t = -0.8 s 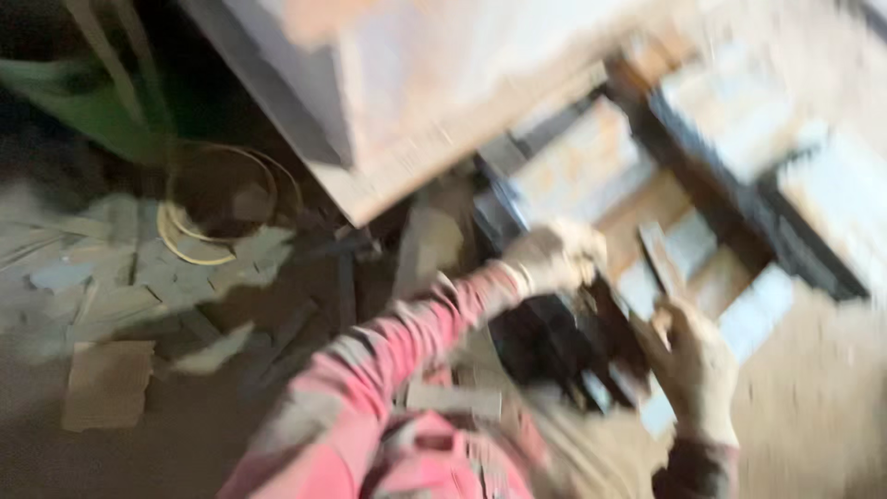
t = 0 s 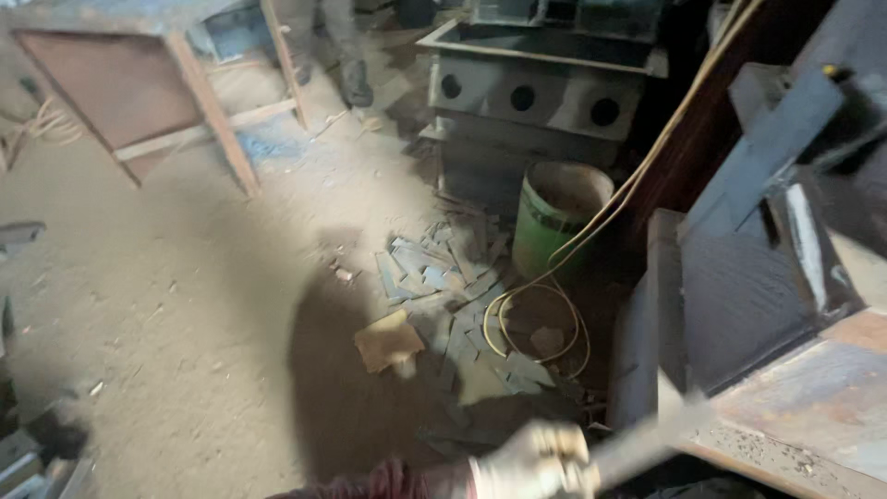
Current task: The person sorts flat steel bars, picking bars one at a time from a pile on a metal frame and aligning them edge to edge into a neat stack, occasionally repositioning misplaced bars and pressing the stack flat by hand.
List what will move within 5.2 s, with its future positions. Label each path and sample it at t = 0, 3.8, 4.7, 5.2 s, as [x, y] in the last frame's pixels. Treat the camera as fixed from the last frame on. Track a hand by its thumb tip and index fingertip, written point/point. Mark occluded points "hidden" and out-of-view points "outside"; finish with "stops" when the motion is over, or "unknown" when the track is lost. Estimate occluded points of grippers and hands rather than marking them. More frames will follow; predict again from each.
blue-gray flat steel bar: [644, 441] outside outside outside
left hand: [594, 475]/[584, 482] outside outside outside
right hand: [563, 479]/[578, 448] outside outside outside

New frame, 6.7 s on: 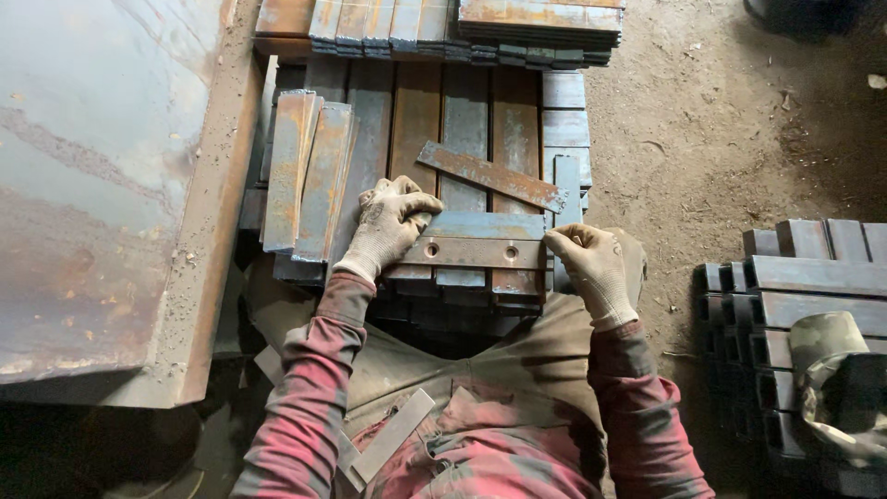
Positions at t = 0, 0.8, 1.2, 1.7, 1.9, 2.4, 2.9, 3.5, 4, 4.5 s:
rusty flat steel bar: [492, 176] [507, 140] [484, 151] [474, 186] [474, 197] stops
blue-gray flat steel bar with rust specks: [286, 171] [286, 171] [286, 171] [286, 171] [286, 171] [286, 171] [286, 171] [286, 171] [284, 144] [348, 98]
left hand: [434, 215]/[444, 205] [493, 162]/[477, 105] [441, 121]/[439, 102] [399, 184]/[405, 161] [394, 188]/[403, 166] [388, 189]/[404, 169] [388, 190]/[403, 169] [380, 193]/[376, 170] [283, 170]/[267, 175] [325, 126]/[335, 120]
right hand: [549, 235]/[547, 238] [540, 132]/[540, 121] [576, 145]/[575, 136] [553, 200]/[548, 194] [558, 216]/[552, 207] [555, 221]/[553, 208] [552, 223]/[552, 209] [584, 248]/[585, 233] [586, 281]/[587, 267] [583, 282]/[582, 270]

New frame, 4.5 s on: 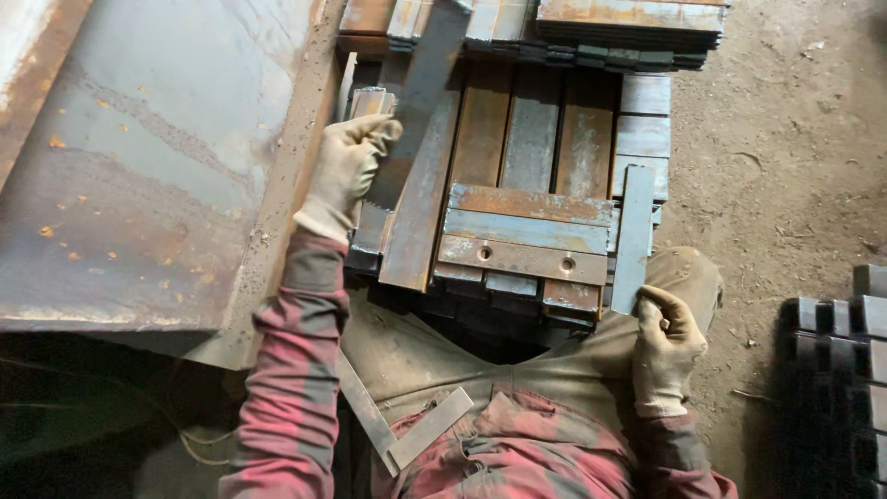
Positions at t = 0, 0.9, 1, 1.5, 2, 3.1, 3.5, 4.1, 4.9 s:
blue-gray flat steel bar with rust specks: [420, 97] [545, 164] [545, 164] [545, 176] [546, 180] [544, 181] [544, 181] [544, 181] [537, 180]
gray flat steel bar with rust streaks: hidden [355, 162] [355, 162] [355, 162] [355, 162] [403, 111] [565, 143] [554, 155] [539, 155]
left hand: [396, 123]/[405, 118] [530, 160]/[531, 134] [530, 167]/[531, 139] [531, 180]/[530, 159] [519, 177]/[524, 160] [401, 140]/[395, 107] [558, 137]/[575, 121] [558, 144]/[569, 134] [465, 154]/[467, 143]
right hand: [647, 302]/[648, 288] [646, 300]/[644, 289] [645, 300]/[644, 289] [647, 299]/[646, 289] [650, 298]/[649, 287] [646, 302]/[644, 292] [645, 301]/[644, 291] [647, 300]/[645, 290] [641, 188]/[634, 172]

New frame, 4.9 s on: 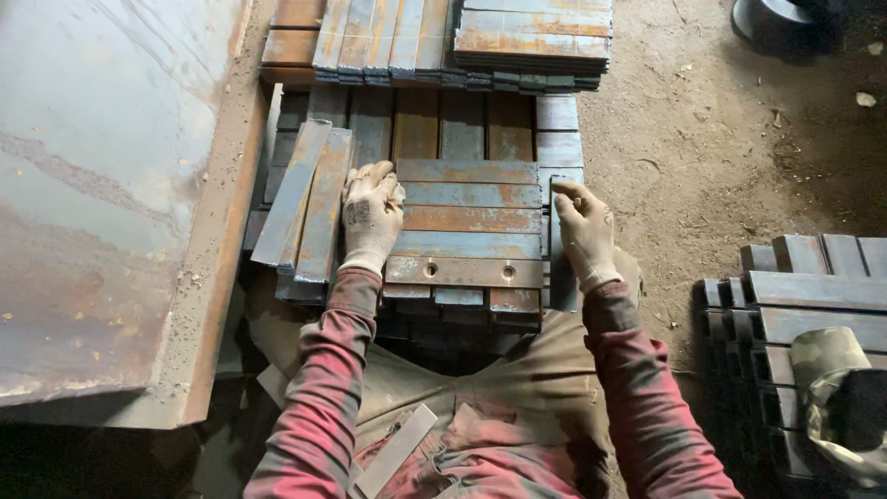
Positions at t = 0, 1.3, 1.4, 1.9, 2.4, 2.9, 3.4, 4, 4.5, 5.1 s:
steel try square: [377, 471] [377, 471] [377, 471] [377, 471] [377, 471] [343, 462] [368, 461] [368, 461] [368, 461] [333, 379]
left hand: [398, 175]/[399, 165] [391, 183]/[403, 168] [391, 183]/[404, 167] [393, 181]/[404, 165] [361, 303]/[359, 290] [320, 381]/[293, 373] [398, 256]/[388, 237] [399, 231]/[393, 203] [394, 282]/[383, 255] [351, 372]/[320, 369]
right hand: [560, 195]/[553, 181] [540, 182]/[536, 173] [538, 181]/[535, 173] [544, 183]/[537, 177] [436, 431]/[426, 402] [445, 360]/[440, 346] [543, 218]/[545, 208] [544, 222]/[544, 210] [563, 257]/[560, 243] [373, 474]/[394, 428]

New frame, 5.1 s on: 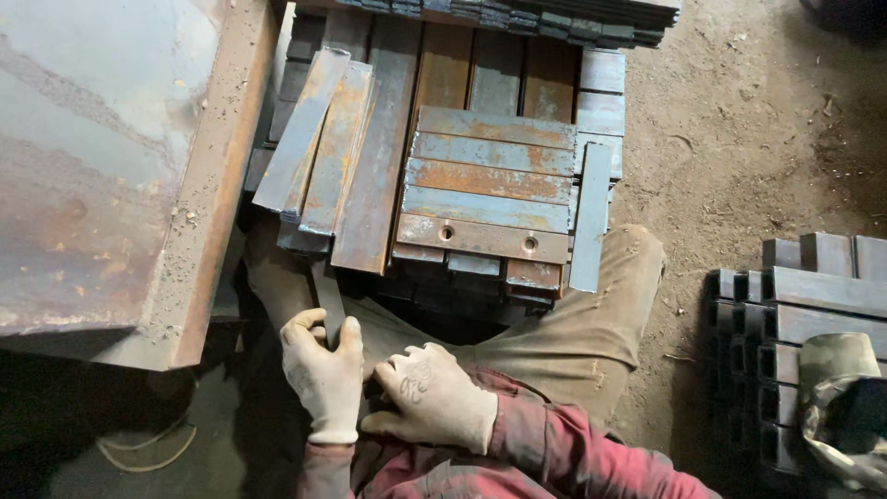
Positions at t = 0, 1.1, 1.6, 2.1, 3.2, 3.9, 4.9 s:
steel try square: [335, 333] [649, 272] [624, 217] [632, 215] [572, 230] stops
left hand: [352, 326]/[321, 319] [427, 217]/[409, 176] [400, 212]/[399, 186] [395, 213]/[399, 186] [502, 297]/[515, 260] [499, 296]/[498, 255] [474, 289]/[488, 256]
right hand: [369, 430]/[393, 387] [581, 292]/[585, 296] [570, 242]/[575, 253] [570, 242]/[577, 254] [567, 293]/[570, 282] [558, 280]/[566, 263] [559, 277]/[566, 261]

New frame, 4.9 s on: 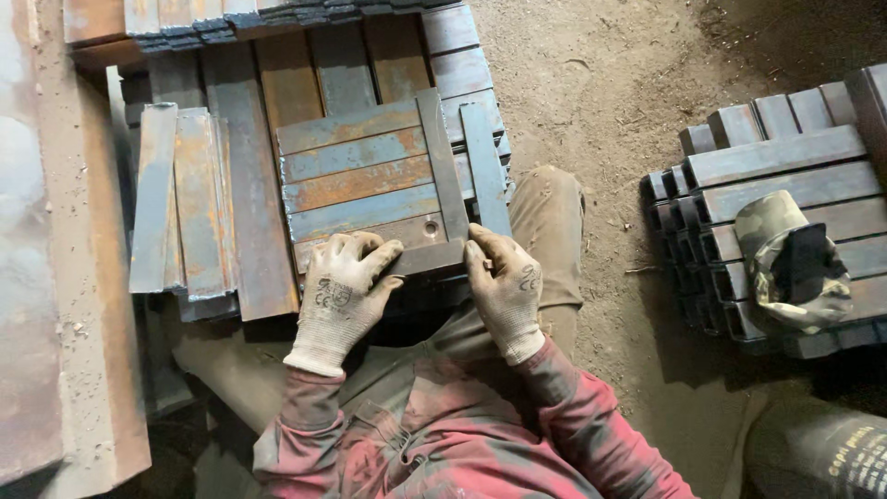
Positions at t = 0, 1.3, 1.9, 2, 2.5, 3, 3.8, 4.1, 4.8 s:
smooth blue steel strip: [485, 172] [493, 191] [482, 167] [478, 170] [481, 169] [485, 192] [489, 197] [484, 217] [492, 193]
left hand: [398, 284]/[397, 248] [421, 270]/[448, 232] [416, 268]/[448, 229] [417, 267]/[449, 228] [426, 268]/[448, 230] [423, 265]/[448, 228] [430, 263]/[451, 228] [429, 265]/[449, 229] [413, 272]/[405, 237]
right hand: [471, 243]/[473, 225] [510, 215]/[500, 231] [497, 187]/[484, 193] [497, 188]/[483, 189] [498, 188]/[483, 192] [500, 212]/[486, 201] [505, 217]/[490, 216] [502, 238]/[485, 232] [513, 213]/[501, 220]

